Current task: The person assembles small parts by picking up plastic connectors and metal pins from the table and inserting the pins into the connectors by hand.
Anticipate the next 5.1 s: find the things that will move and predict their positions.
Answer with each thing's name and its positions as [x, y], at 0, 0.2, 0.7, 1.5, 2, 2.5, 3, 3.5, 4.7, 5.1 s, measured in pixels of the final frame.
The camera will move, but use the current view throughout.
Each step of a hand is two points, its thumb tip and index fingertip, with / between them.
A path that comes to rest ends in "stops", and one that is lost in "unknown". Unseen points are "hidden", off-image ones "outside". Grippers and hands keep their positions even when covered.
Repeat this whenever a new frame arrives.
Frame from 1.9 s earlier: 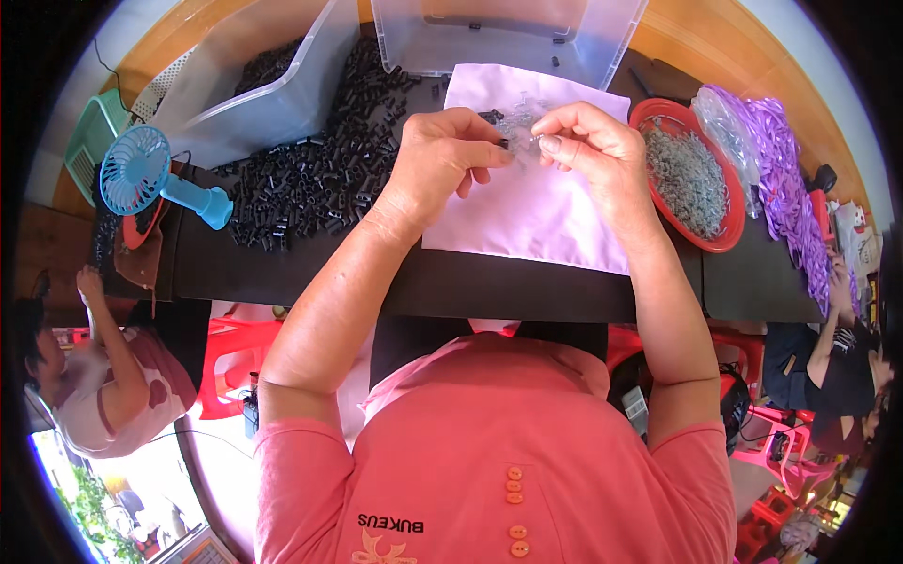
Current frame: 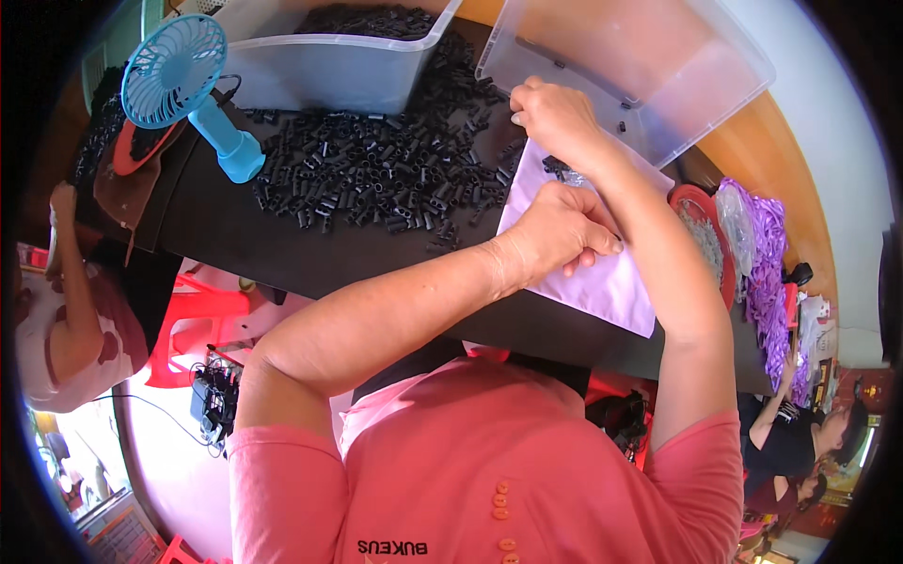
small black plastic connector insert: [619, 241] [621, 258] [610, 231] [592, 190] [594, 198] [591, 194] [589, 198] [593, 198] [587, 196] hidden
black plastic connector sleeve: hidden hidden [475, 124] [591, 182] [599, 186] [595, 186] [591, 195] [595, 196] [590, 196] [586, 199]
left hand: [615, 249]/[607, 242] [619, 264]/[613, 257] [610, 273]/[606, 265] [589, 196]/[585, 195] [590, 201]/[585, 199] [591, 197]/[587, 195] [585, 201]/[585, 196] [588, 205]/[589, 198] [581, 201]/[580, 194] [581, 205]/[580, 198]
right hand: [528, 110]/[526, 102] [524, 118]/[523, 108] [486, 126]/[482, 117] [599, 189]/[593, 180] [607, 191]/[599, 178] [605, 189]/[595, 181] [601, 197]/[605, 191] [608, 199]/[614, 195] [610, 197]/[613, 192] [605, 196]/[605, 190]

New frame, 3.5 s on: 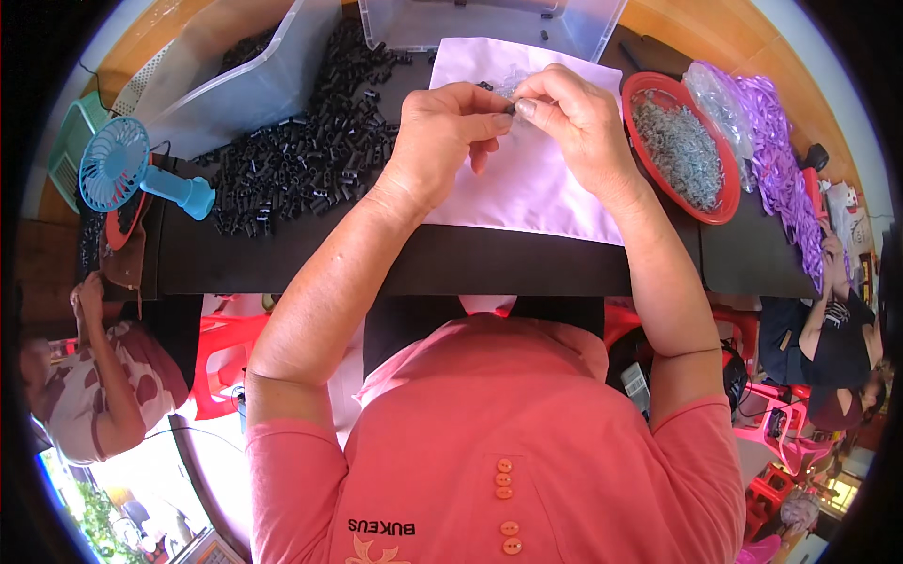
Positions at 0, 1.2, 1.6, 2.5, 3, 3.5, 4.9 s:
left hand: [506, 120]/[508, 114] [501, 120]/[501, 114] [502, 124]/[501, 118] [499, 96]/[510, 109] outside/[317, 1] [420, 49]/[419, 46] [469, 112]/[463, 107]
right hand: [526, 107]/[530, 101] [528, 104]/[530, 98] [523, 105]/[520, 100] [515, 125]/[533, 107] [511, 136]/[508, 104] [523, 134]/[523, 121] [528, 108]/[525, 103]

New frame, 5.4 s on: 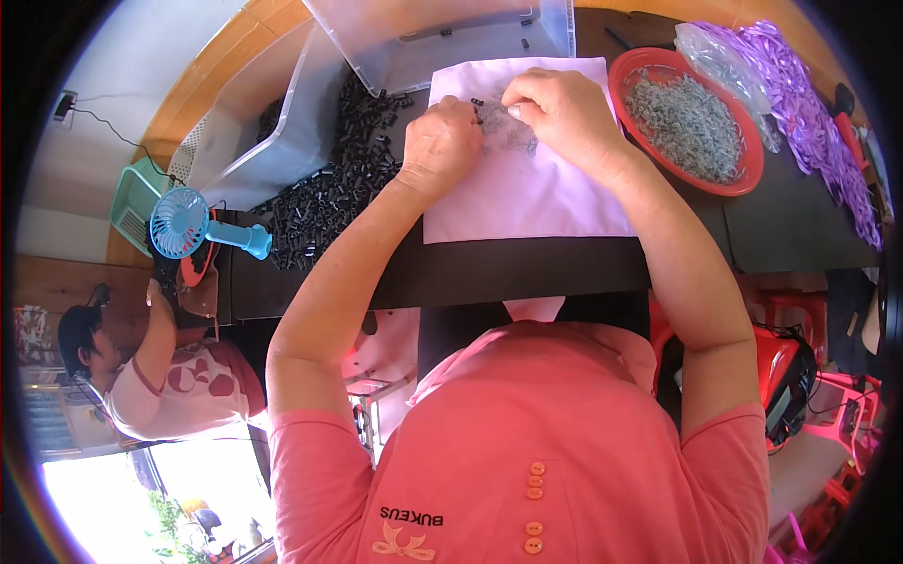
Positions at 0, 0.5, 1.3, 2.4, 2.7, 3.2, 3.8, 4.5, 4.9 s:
small black plastic connector insert: hidden hidden hidden hidden hidden [466, 124] [468, 119] [493, 124] [497, 128]
left hand: [472, 128]/[467, 125] [486, 122]/[478, 122] [498, 132]/[497, 124] [486, 137]/[495, 126] [453, 141]/[449, 131] [463, 136]/[460, 129] [462, 126]/[465, 119] [485, 132]/[493, 124] [492, 136]/[496, 130]
right hand: [521, 104]/[515, 101] [502, 114]/[508, 122] [504, 113]/[520, 128] [508, 122]/[519, 121] [508, 121]/[519, 124] [508, 127]/[514, 126] [502, 164]/[500, 165] [502, 117]/[499, 113] [509, 118]/[503, 113]

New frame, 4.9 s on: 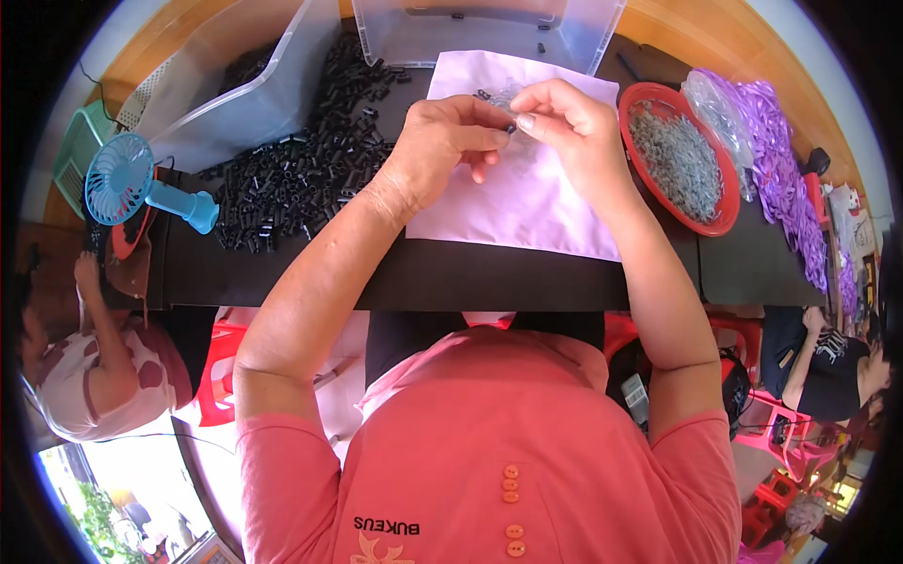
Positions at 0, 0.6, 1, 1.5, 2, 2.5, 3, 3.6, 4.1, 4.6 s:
thin metal pin: [515, 120] [514, 127] [509, 125] [507, 128] [505, 131] [517, 138] hidden hidden hidden hidden
left hand: [504, 136]/[506, 130] [498, 131]/[498, 123] [492, 120]/[498, 115] [492, 120]/[501, 114] [494, 120]/[500, 112] [507, 147]/[511, 106] [512, 154]/[511, 104] [511, 147]/[508, 94] [512, 151]/[509, 99] [508, 149]/[512, 100]
right hand: [526, 122]/[523, 115] [523, 126]/[516, 119] [518, 129]/[513, 122] [519, 130]/[509, 121] [523, 130]/[516, 121] [527, 124]/[521, 110] [515, 138]/[512, 120] [513, 124]/[510, 110] [516, 135]/[508, 116] [519, 132]/[497, 110]

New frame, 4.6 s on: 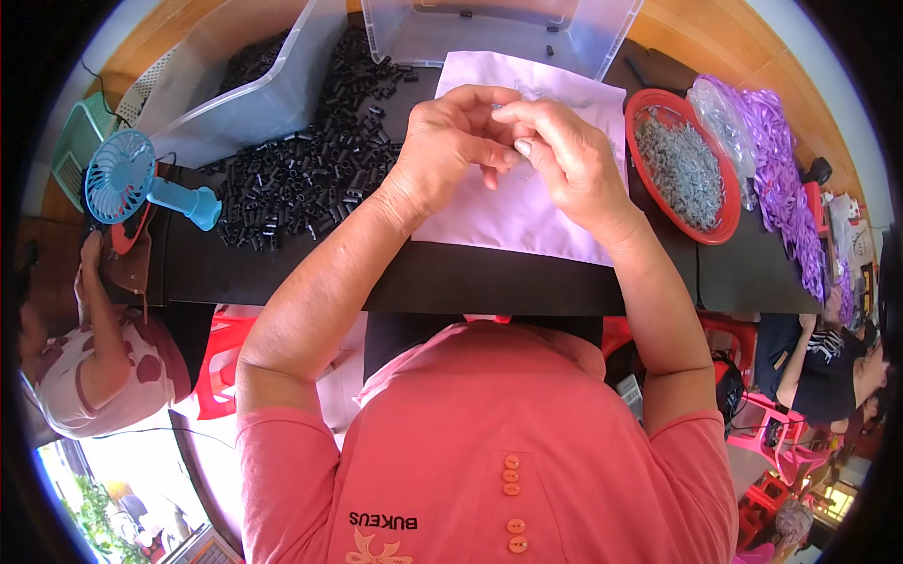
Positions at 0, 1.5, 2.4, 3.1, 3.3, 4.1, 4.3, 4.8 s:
small black plastic connector insert: hidden [527, 135] [516, 169] [512, 170] [506, 163] [482, 137] [486, 144] [484, 146]
black plastic connector sleeve: hidden hidden hidden hidden [387, 83] [495, 122] [496, 131] [487, 142]
left hand: [514, 153]/[520, 104] [518, 141]/[513, 140] [508, 179]/[509, 172] [507, 181]/[503, 176] [508, 181]/[504, 175] [477, 141]/[483, 136] [482, 148]/[489, 143] [481, 150]/[483, 145]
right hand: [527, 138]/[505, 115] [539, 139]/[530, 113] [398, 89]/[392, 81] [396, 87]/[384, 82] [397, 86]/[392, 81] [511, 117]/[494, 117] [510, 127]/[493, 127] [494, 133]/[486, 133]

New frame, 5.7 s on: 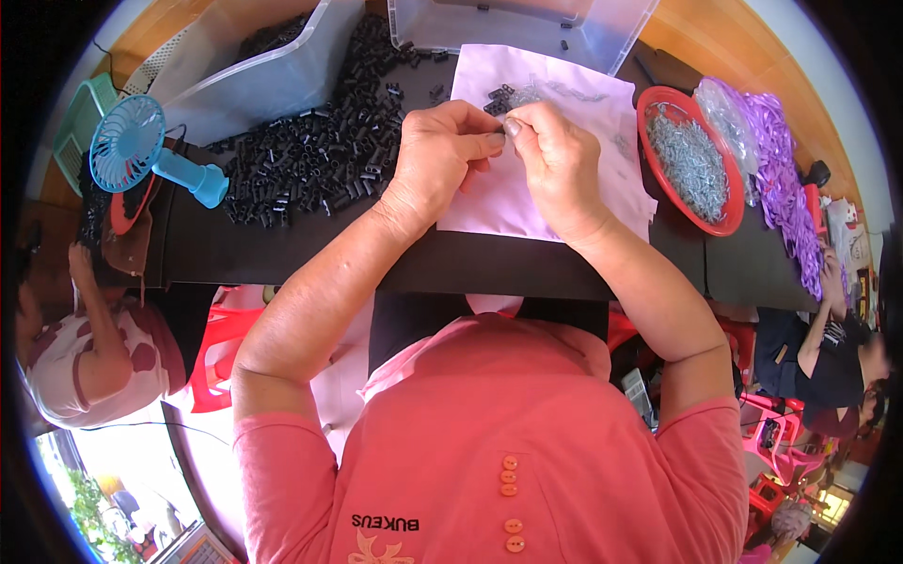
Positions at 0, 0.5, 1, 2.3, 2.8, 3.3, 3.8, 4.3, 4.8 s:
black plastic connector sleeve: [502, 128] [499, 120] [519, 141] hidden hidden hidden hidden hidden hidden
left hand: [501, 140]/[498, 134] [495, 128]/[495, 129] [500, 115]/[507, 133] [493, 53]/[511, 59] [474, 65]/[503, 77] [509, 91]/[521, 107] [533, 124]/[535, 132] [531, 132]/[537, 130] [526, 127]/[534, 117]
right hand: [516, 126]/[519, 128] [508, 143]/[516, 122] [508, 152]/[534, 139] [576, 83]/[591, 83] [507, 158]/[522, 148] [483, 234]/[497, 218] [490, 219]/[495, 213] [486, 220]/[486, 219] [487, 220]/[491, 203]

